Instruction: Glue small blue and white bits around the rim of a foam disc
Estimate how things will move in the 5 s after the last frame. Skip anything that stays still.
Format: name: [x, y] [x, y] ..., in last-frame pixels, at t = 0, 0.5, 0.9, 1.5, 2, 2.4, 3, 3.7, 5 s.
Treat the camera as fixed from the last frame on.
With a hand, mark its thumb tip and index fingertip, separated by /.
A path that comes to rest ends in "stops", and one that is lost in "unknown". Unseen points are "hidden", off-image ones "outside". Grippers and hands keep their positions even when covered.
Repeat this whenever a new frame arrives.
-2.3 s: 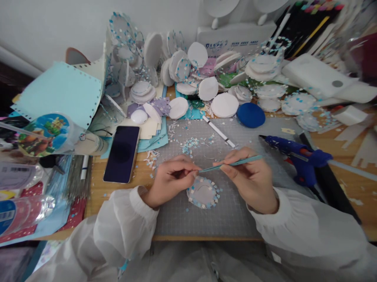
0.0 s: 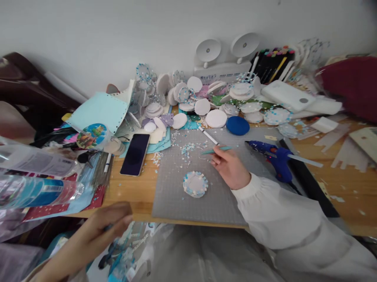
teal tweezers: [217, 150] [207, 160] [203, 158] [213, 152] [218, 149] [214, 153] [213, 155] [212, 151] [173, 171]
right hand: [213, 147]/[217, 151] [198, 160]/[203, 161] [195, 159]/[199, 160] [207, 154]/[215, 154] [212, 149]/[219, 149] [209, 153]/[217, 153] [207, 154]/[215, 155] [209, 148]/[217, 151] [280, 185]/[291, 186]

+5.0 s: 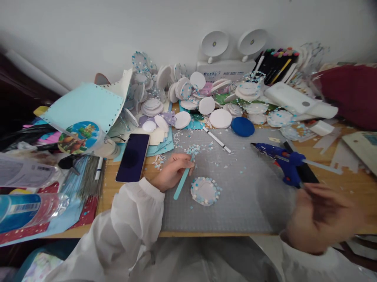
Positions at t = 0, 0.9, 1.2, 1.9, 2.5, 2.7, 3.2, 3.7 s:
blue hot glue gun: [285, 157] [296, 136] [246, 154] [244, 155] stops
left hand: [193, 165]/[186, 172] [195, 168]/[184, 174] [198, 172]/[184, 177] [200, 174]/[185, 179] stops
right hand: [296, 191]/[309, 192] [261, 146]/[277, 150] [233, 161]/[241, 168] stops

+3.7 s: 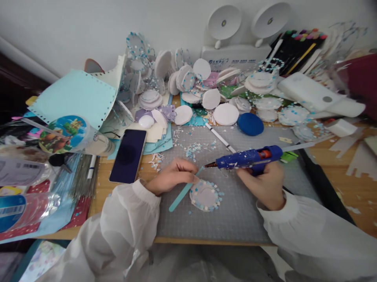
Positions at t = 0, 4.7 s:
blue hot glue gun: [251, 159] [300, 159]

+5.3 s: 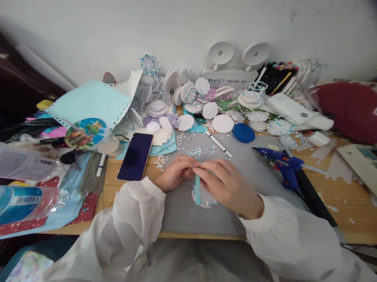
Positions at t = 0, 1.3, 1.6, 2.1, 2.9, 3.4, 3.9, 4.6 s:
teal tweezers: [197, 184] [226, 164] [225, 164] stops
left hand: [200, 164]/[185, 171] [206, 193]/[200, 186] [206, 192]/[199, 186] stops
right hand: [203, 178]/[193, 172] [225, 164]/[223, 166] [222, 165]/[221, 168] [221, 166]/[221, 168] [221, 166]/[221, 168] [220, 167]/[219, 168] stops

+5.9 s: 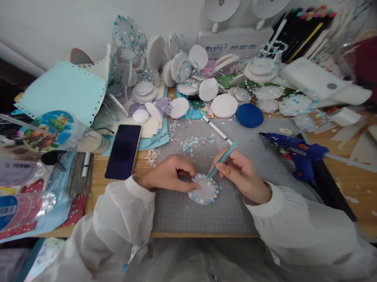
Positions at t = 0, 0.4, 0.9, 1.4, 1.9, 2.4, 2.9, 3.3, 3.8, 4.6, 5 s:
teal tweezers: [222, 161] [223, 162] [226, 159] [227, 159] [227, 162] [226, 161] [235, 161] [234, 165] [230, 163] [235, 163] [236, 164]
white foam disc with blue and white bits on its rim: [203, 190] [203, 190] [202, 188] [203, 184] [200, 183] [198, 183] [199, 184] [199, 184] [197, 184] [200, 184] [201, 186]
left hand: [200, 190]/[190, 185] [198, 185]/[188, 184] [199, 183]/[188, 183] [201, 178]/[193, 181] [201, 173]/[191, 177] [200, 175]/[189, 178] [200, 176]/[188, 179] [200, 175]/[187, 179] [198, 175]/[186, 178] [200, 176]/[188, 180] [201, 176]/[190, 181]
right hand: [215, 164]/[216, 166] [216, 166]/[217, 166] [218, 163]/[219, 164] [222, 161]/[220, 162] [219, 164]/[219, 165] [215, 162]/[221, 166] [218, 158]/[228, 169] [221, 155]/[235, 175] [225, 149]/[242, 167] [229, 150]/[245, 168] [230, 153]/[243, 171]

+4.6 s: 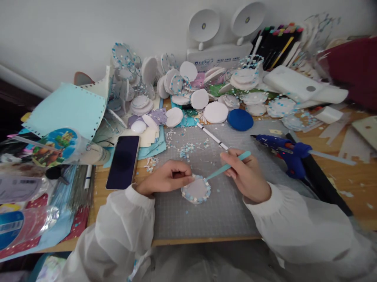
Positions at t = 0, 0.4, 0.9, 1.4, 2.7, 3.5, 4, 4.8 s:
teal tweezers: [227, 166] [228, 167] [222, 167] [217, 172] [221, 166] [230, 171] [230, 167] [225, 169]
white foam disc with blue and white bits on its rim: [196, 189] [198, 190] [196, 190] [194, 191] [196, 182] [197, 184] [197, 183] [198, 175]
left hand: [196, 181]/[185, 185] [197, 180]/[187, 186] [196, 180]/[187, 186] [195, 181]/[187, 186] [193, 182]/[189, 184] [193, 184]/[187, 186] [191, 180]/[195, 171] [200, 183]/[197, 176]
right hand: [221, 154]/[238, 170] [221, 157]/[235, 173] [223, 161]/[227, 169] [218, 167]/[221, 171] [223, 160]/[224, 166] [235, 166]/[236, 176] [236, 160]/[237, 168] [230, 165]/[230, 171]

